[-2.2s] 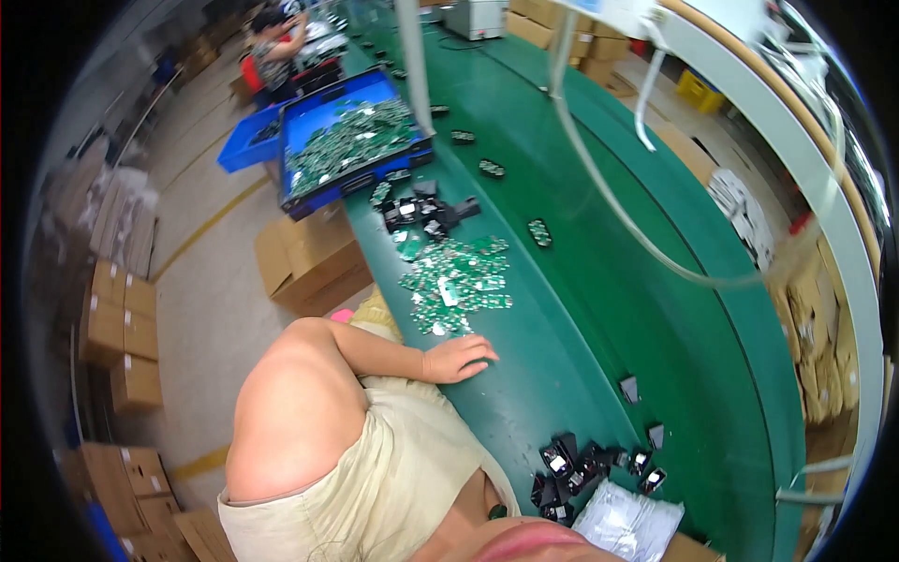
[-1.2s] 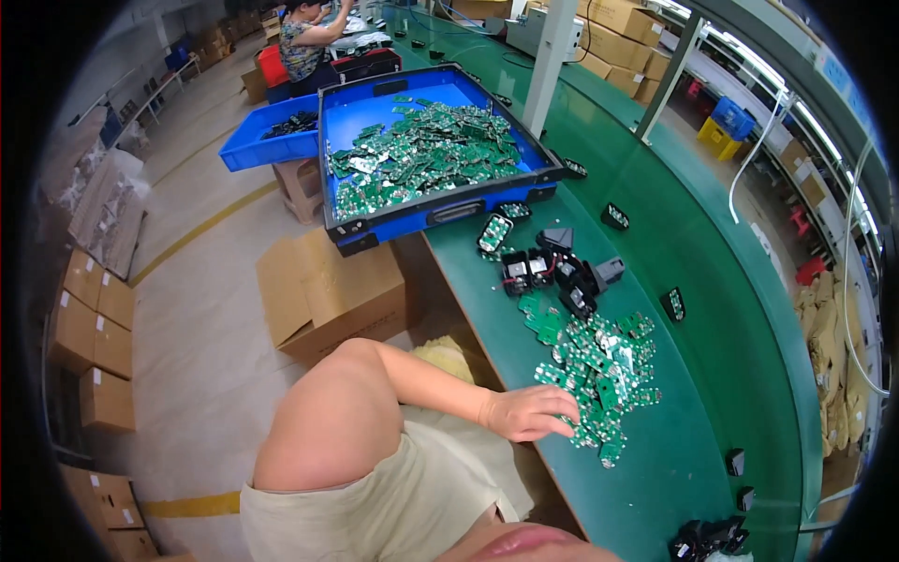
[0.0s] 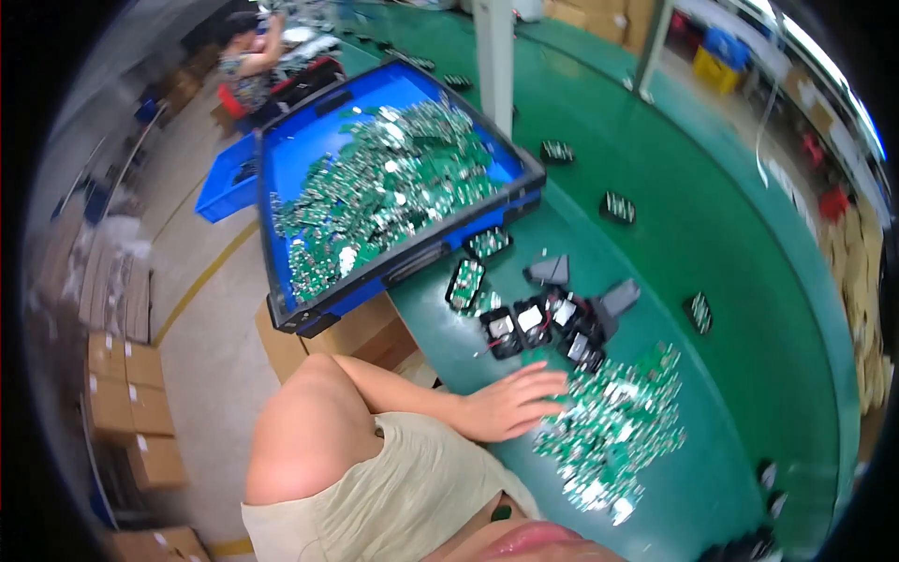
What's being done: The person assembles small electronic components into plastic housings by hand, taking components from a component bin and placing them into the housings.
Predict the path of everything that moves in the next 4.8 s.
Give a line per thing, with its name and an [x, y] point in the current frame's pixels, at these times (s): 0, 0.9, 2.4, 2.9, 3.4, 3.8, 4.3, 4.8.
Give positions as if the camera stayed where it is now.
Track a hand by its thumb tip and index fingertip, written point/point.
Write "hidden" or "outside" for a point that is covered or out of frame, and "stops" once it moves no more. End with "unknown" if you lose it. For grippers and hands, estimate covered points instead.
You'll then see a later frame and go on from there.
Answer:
black plastic housing: [767, 473] [767, 473] [638, 382] [613, 325] [613, 375] [613, 374] [601, 366] [604, 364]
green circuit board: hidden hidden hidden [634, 381] [623, 422] [627, 403] [634, 381] [636, 377]
left hand: [540, 417]/[564, 408] [617, 387]/[640, 373] [642, 361]/[652, 378] [621, 321]/[630, 326] [631, 365]/[637, 383] [627, 361]/[633, 367] [620, 364]/[626, 358] [619, 363]/[626, 354]
right hand: [563, 476]/[569, 464] [718, 444]/[726, 431] [671, 397]/[675, 387] [637, 412]/[652, 398] [643, 422]/[644, 410] [639, 403]/[644, 394] [640, 415]/[652, 400] [643, 406]/[651, 395]

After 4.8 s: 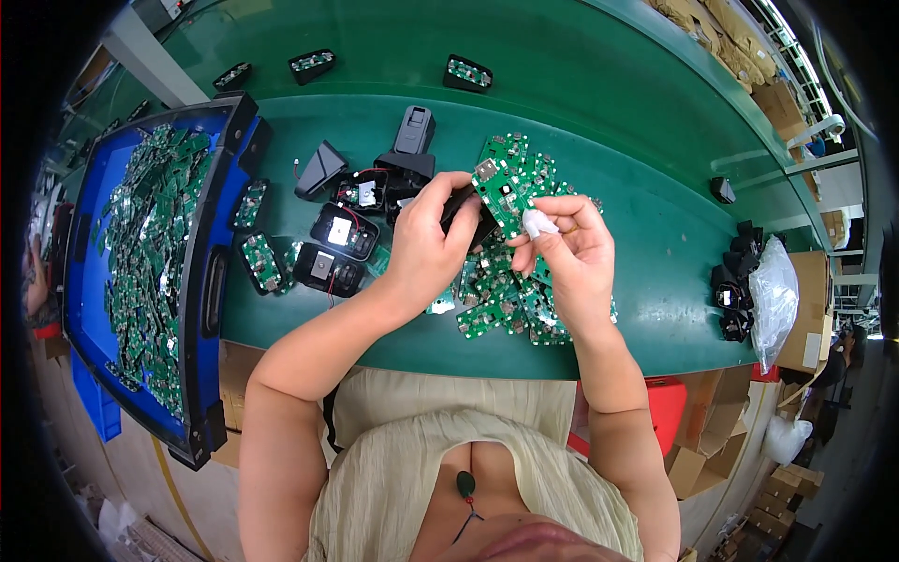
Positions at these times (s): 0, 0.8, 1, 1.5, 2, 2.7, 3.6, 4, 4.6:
black plastic housing: [465, 211] [480, 239] [475, 234] [472, 228] [473, 223] [476, 217] [474, 225] [470, 209] [484, 213]
green circuit board: [503, 198] [505, 225] [509, 216] [504, 211] [503, 211] [504, 213] [504, 217] [505, 202] [509, 206]
left hand: [473, 199]/[474, 185] [502, 244]/[499, 223] [494, 235]/[498, 192] [487, 223]/[506, 205] [500, 223]/[501, 215] [490, 228]/[497, 182] [490, 234]/[501, 187] [489, 216]/[493, 174] [495, 222]/[500, 187]
right hand: [536, 220]/[535, 203] [520, 225]/[525, 206] [523, 219]/[530, 203] [527, 222]/[528, 214] [517, 232]/[524, 221] [530, 236]/[532, 221] [526, 255]/[521, 228] [522, 229]/[540, 178] [512, 212]/[518, 194]

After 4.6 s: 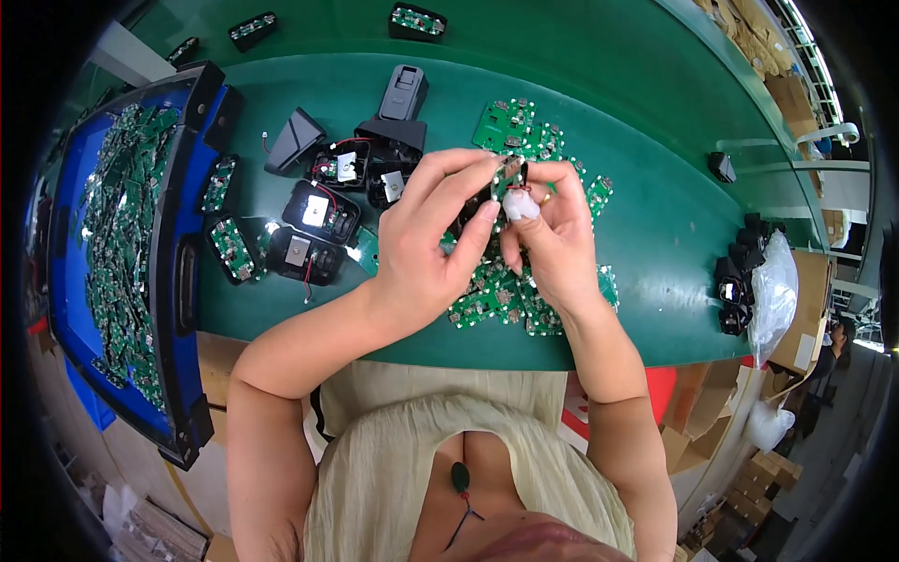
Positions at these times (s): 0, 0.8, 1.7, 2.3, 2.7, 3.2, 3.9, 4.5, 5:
black plastic housing: [480, 204] [473, 196] [485, 209] [503, 202] [502, 201] [494, 213] [625, 67] [591, 61] [591, 61]
green circuit board: [508, 188] [484, 230] [476, 245] [528, 206] [526, 195] [498, 208] [617, 65] [593, 56] [593, 56]
black plastic housing: [721, 166] [721, 166] [721, 166] [721, 166] [721, 166] [721, 166] [721, 166] [707, 144] [517, 221]
left hand: [492, 207]/[500, 166] [481, 197]/[487, 168] [505, 209]/[501, 195] [495, 207]/[507, 164] [505, 216]/[507, 172] [479, 211]/[475, 172] [494, 219]/[476, 148] [481, 231]/[488, 182] [501, 206]/[512, 173]
right hand: [512, 195]/[520, 172] [492, 261]/[503, 245] [500, 259]/[496, 245] [541, 209]/[547, 201] [518, 218]/[526, 203] [487, 232]/[490, 171] [615, 72]/[619, 65] [682, 143]/[695, 133] [492, 252]/[504, 211]

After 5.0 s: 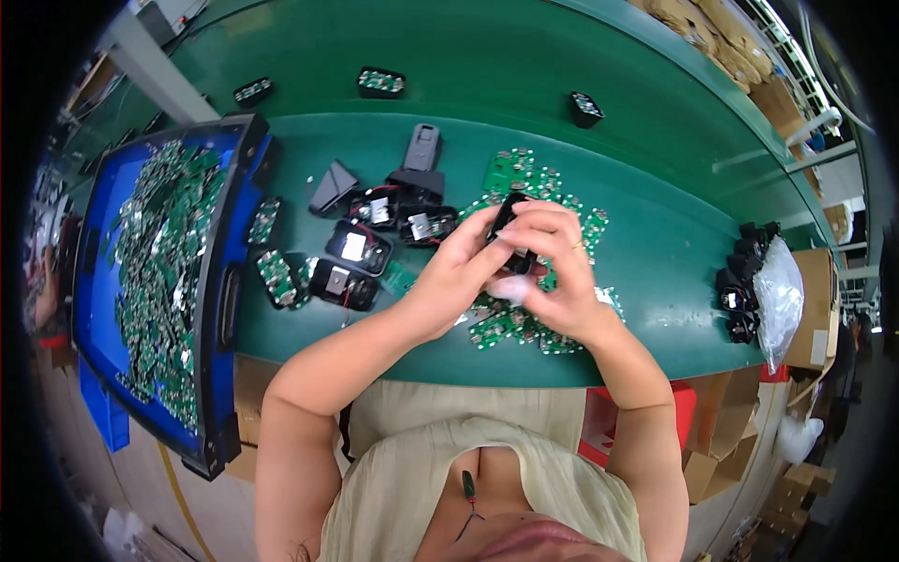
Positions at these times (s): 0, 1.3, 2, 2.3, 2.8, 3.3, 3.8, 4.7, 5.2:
black plastic housing: [514, 233] [450, 186] [449, 185] [501, 278] [479, 220] [465, 229] [482, 236] [475, 228] [472, 241]
green circuit board: hidden [501, 182] [540, 194] [505, 252] [541, 186] [495, 219] [502, 223] [502, 221] [505, 237]
left hand: [506, 235]/[514, 208] [446, 172]/[456, 167] [445, 167]/[458, 164] [504, 264]/[517, 251] [474, 205]/[485, 198] [473, 203]/[476, 194] [492, 218]/[491, 195] [497, 238]/[503, 228] [498, 247]/[500, 225]
right hand: [502, 275]/[508, 237] [510, 182]/[517, 174] [569, 201]/[563, 178] [531, 228]/[518, 203] [551, 212]/[549, 199] [527, 239]/[521, 221] [527, 239]/[527, 225] [521, 245]/[525, 230] [527, 239]/[532, 227]

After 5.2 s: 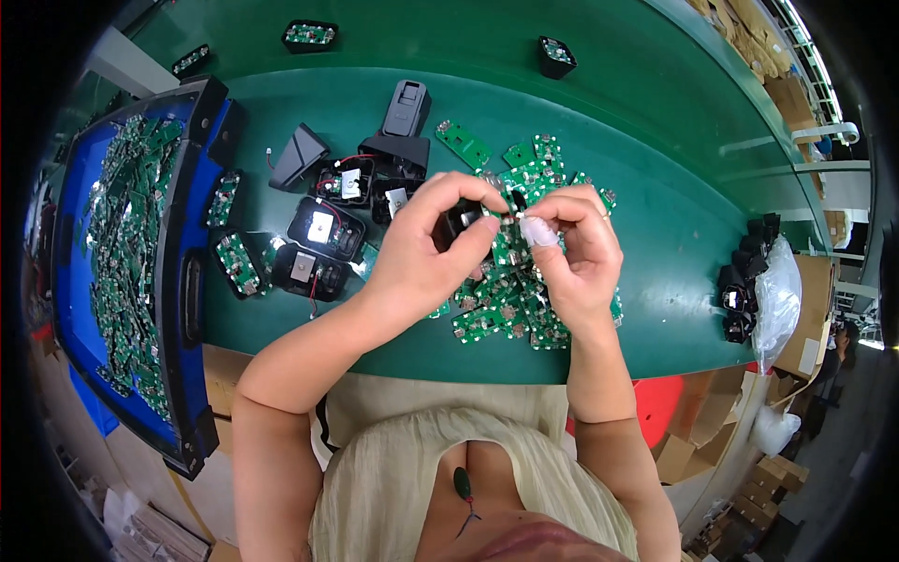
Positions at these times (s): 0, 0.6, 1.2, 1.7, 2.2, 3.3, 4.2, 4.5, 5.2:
black plastic housing: [464, 222] [474, 228] [477, 236] [475, 236] [481, 213] [471, 232] [473, 234] stops
green circuit board: [503, 221] [505, 212] [502, 216] [502, 216] [503, 201] [509, 207] stops
left hand: [494, 231]/[498, 205] [490, 228]/[500, 174] [487, 233]/[505, 179] [488, 236]/[501, 177] [493, 221]/[497, 166] [493, 229]/[492, 185] [490, 229]/[493, 182] stops
right hand: [529, 225]/[536, 212] [528, 239]/[534, 223] [521, 246]/[525, 222] [519, 245]/[526, 226] [512, 233]/[529, 174] [523, 237]/[536, 224] [519, 238]/[533, 224] [517, 236]/[529, 223] [511, 242]/[524, 226]

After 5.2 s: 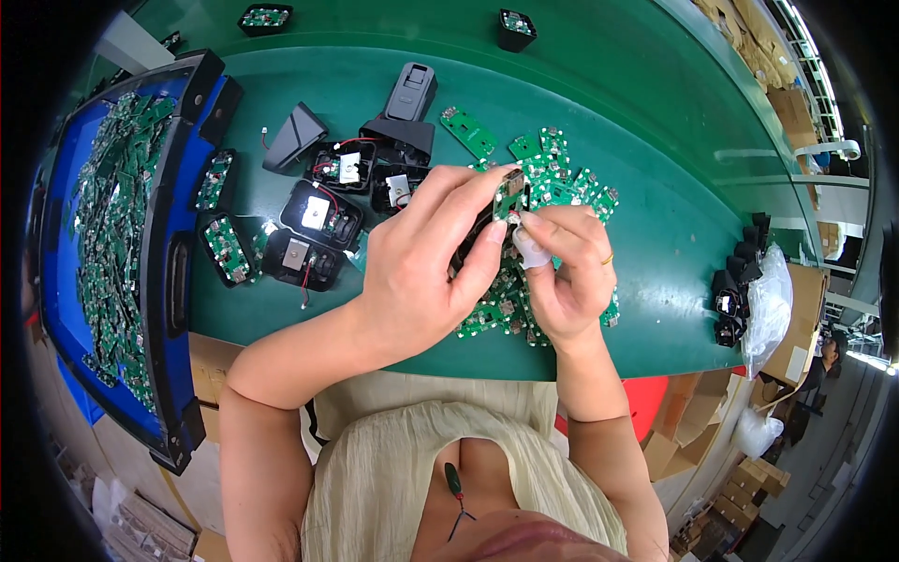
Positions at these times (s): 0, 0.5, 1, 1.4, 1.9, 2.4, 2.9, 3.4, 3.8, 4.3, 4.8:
black plastic housing: [480, 229] [491, 221] [490, 205] [486, 207] [489, 203] [507, 202] [469, 198] [570, 98] [623, 95] stops
green circuit board: [511, 201] [515, 206] [521, 193] [499, 228] [502, 227] [522, 202] [477, 197] [573, 99] [628, 91] stops
black plastic housing: hidden hidden hidden hidden hidden hidden hidden hidden hidden [728, 222] [470, 229]
left hand: [494, 221]/[505, 169] [499, 227]/[516, 176] [510, 217]/[502, 145] [497, 206]/[504, 179] [490, 210]/[494, 169] [494, 220]/[501, 170] [460, 205]/[465, 164] [455, 197]/[430, 112] [458, 233]/[458, 159] [467, 232]/[485, 182] [479, 217]/[494, 196]
right hand: [513, 237]/[530, 222] [524, 236]/[534, 220] [525, 211]/[550, 174] [529, 240]/[558, 221] [508, 242]/[520, 227] [522, 220]/[529, 215] [459, 237]/[477, 163] [571, 112]/[587, 94] [670, 120]/[687, 126] [726, 229]/[736, 218] [497, 279]/[506, 259]

